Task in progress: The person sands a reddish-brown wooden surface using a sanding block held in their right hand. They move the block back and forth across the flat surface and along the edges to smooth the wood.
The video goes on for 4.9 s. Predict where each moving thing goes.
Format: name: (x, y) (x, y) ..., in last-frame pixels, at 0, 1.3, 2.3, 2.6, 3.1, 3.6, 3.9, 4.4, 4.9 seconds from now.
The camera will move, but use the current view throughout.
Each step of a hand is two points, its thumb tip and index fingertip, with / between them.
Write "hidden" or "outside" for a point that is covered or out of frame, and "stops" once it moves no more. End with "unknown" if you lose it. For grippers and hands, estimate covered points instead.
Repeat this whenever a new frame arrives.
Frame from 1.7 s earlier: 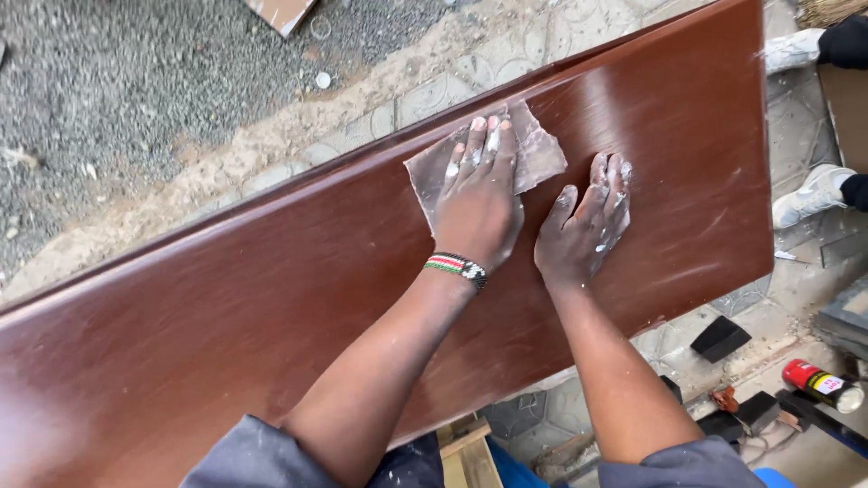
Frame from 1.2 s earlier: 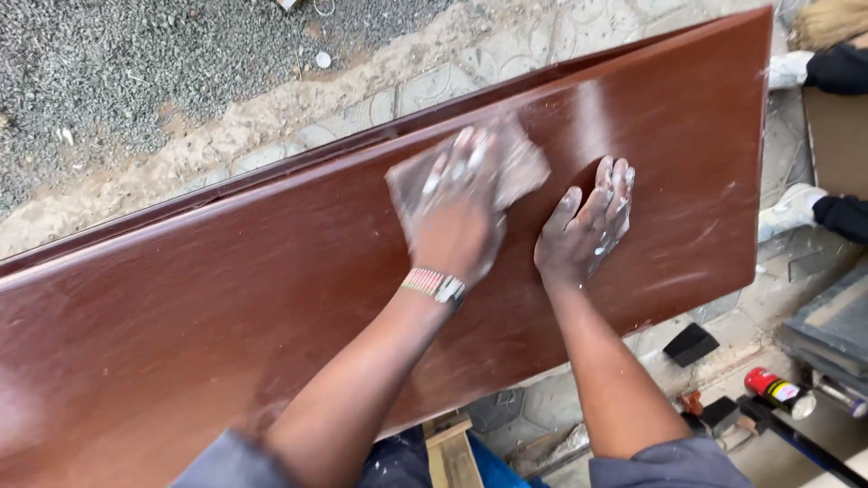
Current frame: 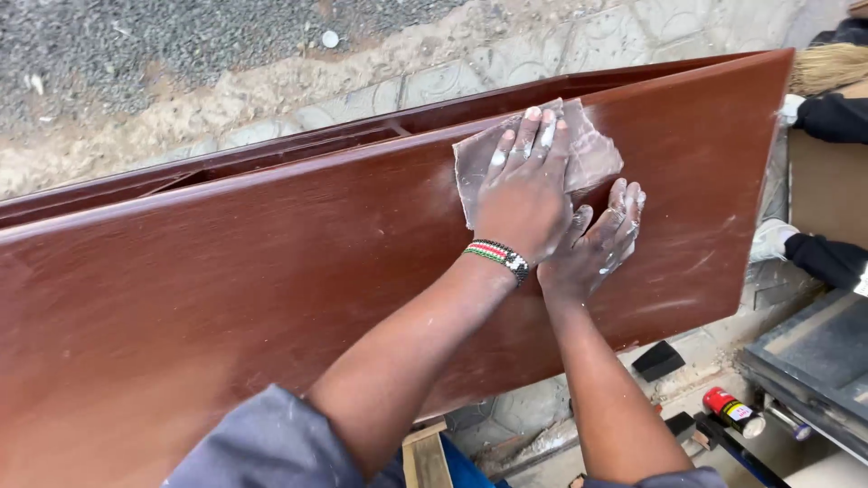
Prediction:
folded sandpaper sheet: (534, 157) (527, 144) (576, 231) (567, 166) (503, 174) (531, 178) (562, 204) (550, 145) (523, 179)
left hand: (553, 190)/(560, 123) (541, 188)/(543, 119) (459, 188)/(452, 164) (422, 137)/(395, 134) (419, 136)/(395, 136) (425, 137)/(394, 132) (430, 142)/(393, 137) stops
right hand: (594, 199)/(629, 177) (591, 203)/(626, 181) (604, 238)/(619, 231) (550, 199)/(561, 176) (469, 189)/(475, 168) (538, 200)/(548, 186) (567, 173)/(583, 186) (537, 131)/(590, 123) (514, 153)/(536, 155)

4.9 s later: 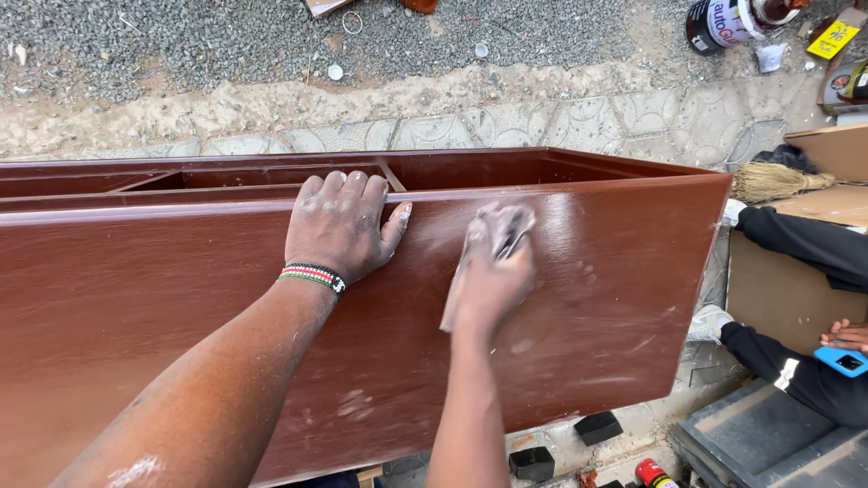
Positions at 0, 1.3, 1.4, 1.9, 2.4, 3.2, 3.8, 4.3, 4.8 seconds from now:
folded sandpaper sheet: (488, 251) (546, 225) (529, 232) (528, 233) (513, 230) (449, 258) (478, 248) (464, 254) (485, 218)
right hand: (483, 226)/(503, 231) (519, 218)/(540, 210) (513, 220)/(532, 212) (510, 226)/(534, 215) (497, 224)/(523, 223) (485, 255)/(492, 249) (446, 253)/(463, 234) (437, 249)/(458, 223) (451, 208)/(475, 196)

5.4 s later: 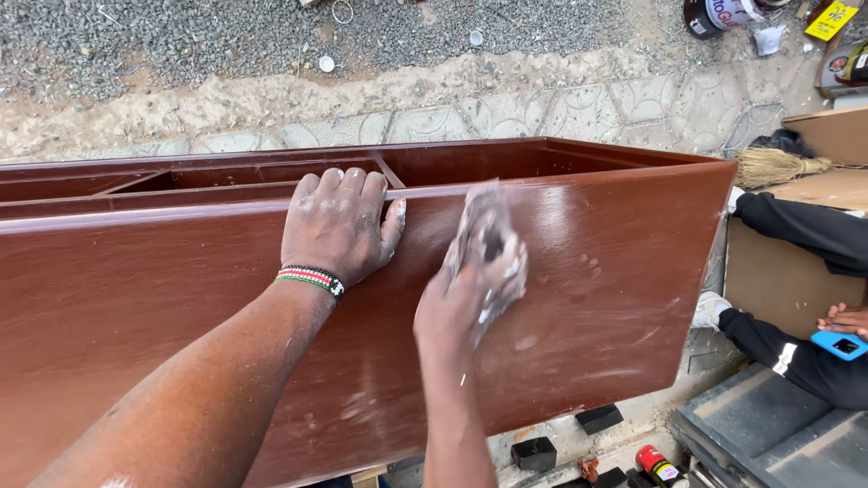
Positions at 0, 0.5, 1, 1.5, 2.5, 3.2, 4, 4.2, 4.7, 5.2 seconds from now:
folded sandpaper sheet: (487, 248) (458, 278) (472, 251) (498, 209) (511, 238) (475, 225) (489, 206) (454, 279) (485, 236) (445, 258)
right hand: (453, 254)/(479, 227) (430, 284)/(450, 259) (450, 233)/(475, 210) (478, 189)/(492, 174) (468, 259)/(491, 233) (450, 198)/(468, 184) (472, 191)/(486, 170) (426, 259)/(443, 251) (477, 264)/(485, 250) (495, 255)/(510, 238)

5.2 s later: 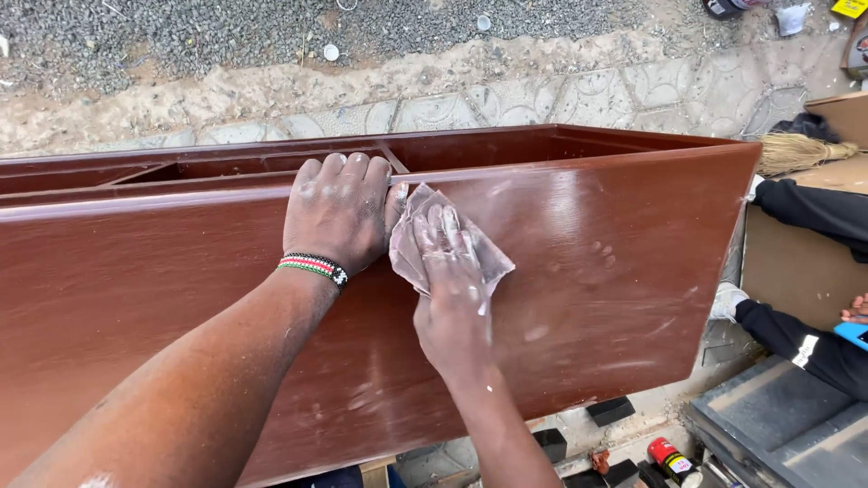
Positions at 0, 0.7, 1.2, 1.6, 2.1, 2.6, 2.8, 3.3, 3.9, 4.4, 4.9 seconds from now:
folded sandpaper sheet: (448, 247) (526, 201) (526, 213) (510, 223) (531, 214) (563, 251) (563, 241) (553, 244) (487, 228) (490, 244) (536, 300)
right hand: (500, 243)/(515, 226) (497, 197)/(541, 196) (506, 197)/(533, 194) (498, 217)/(517, 202) (516, 212)/(535, 204) (579, 249)/(625, 234) (571, 249)/(641, 239) (552, 262)/(587, 247) (490, 256)/(537, 226) (515, 260)/(534, 249) (555, 326)/(558, 285)

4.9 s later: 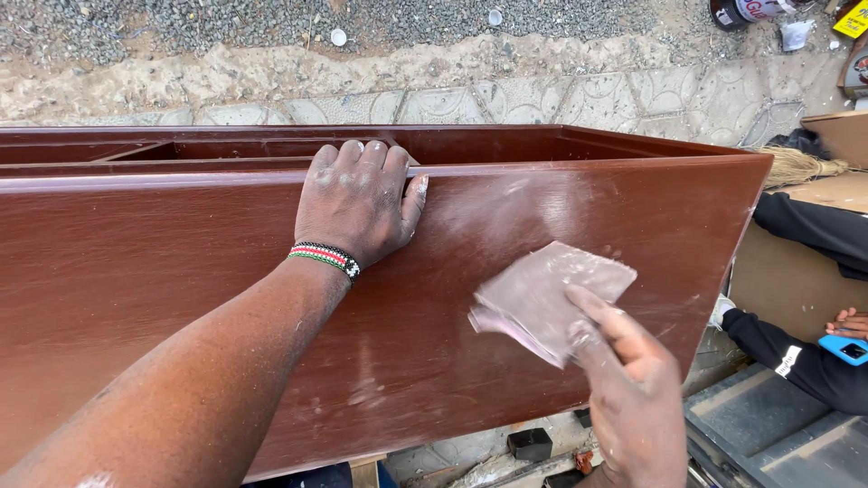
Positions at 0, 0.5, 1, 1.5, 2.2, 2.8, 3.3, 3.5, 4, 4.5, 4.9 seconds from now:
folded sandpaper sheet: (552, 301) (555, 303) (500, 250) (533, 230) (495, 255) (519, 222) (542, 219) (583, 216) (482, 236) (560, 223) (518, 233)
right hand: (572, 328)/(574, 287) (559, 287)/(573, 263) (487, 215)/(528, 218) (528, 191)/(552, 208) (481, 212)/(518, 216) (509, 242)/(499, 219) (524, 240)/(532, 218) (549, 219)/(546, 186) (500, 273)/(506, 238) (522, 245)/(529, 211) (494, 240)/(486, 201)

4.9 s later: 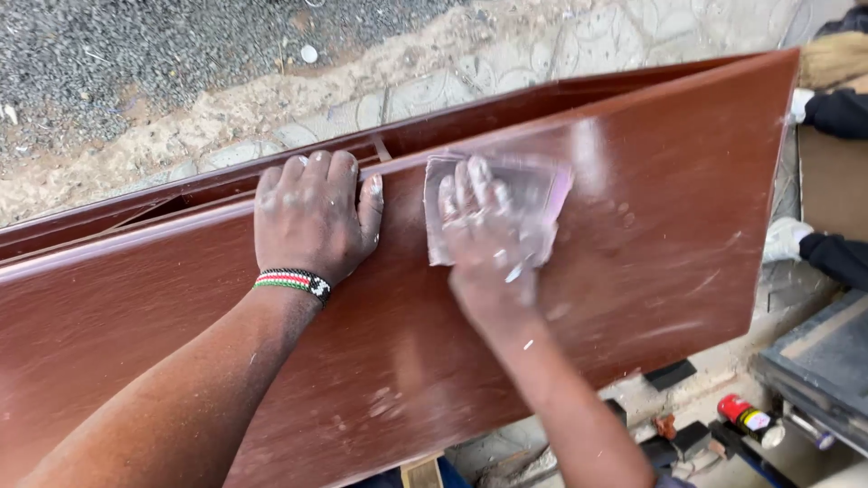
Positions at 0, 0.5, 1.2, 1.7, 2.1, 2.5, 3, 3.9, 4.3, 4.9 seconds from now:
folded sandpaper sheet: (495, 210) (514, 196) (503, 201) (522, 185) (600, 167) (615, 155) (600, 212) (575, 216) (280, 250) (245, 287)
left hand: (376, 182)/(345, 180) (376, 179)/(343, 179) (375, 179)/(347, 178) (378, 177)/(352, 174) (371, 174)/(350, 174) (373, 178)/(352, 177) (374, 181)/(342, 177) (371, 113)/(382, 153) (207, 22)/(241, 29) (158, 148)/(215, 184)
right hand: (473, 223)/(452, 184) (499, 220)/(500, 196) (514, 183)/(511, 152) (497, 219)/(497, 189) (543, 173)/(569, 139) (560, 170)/(582, 136) (544, 205)/(584, 181) (517, 231)/(542, 196) (237, 286)/(225, 220) (211, 269)/(234, 238)

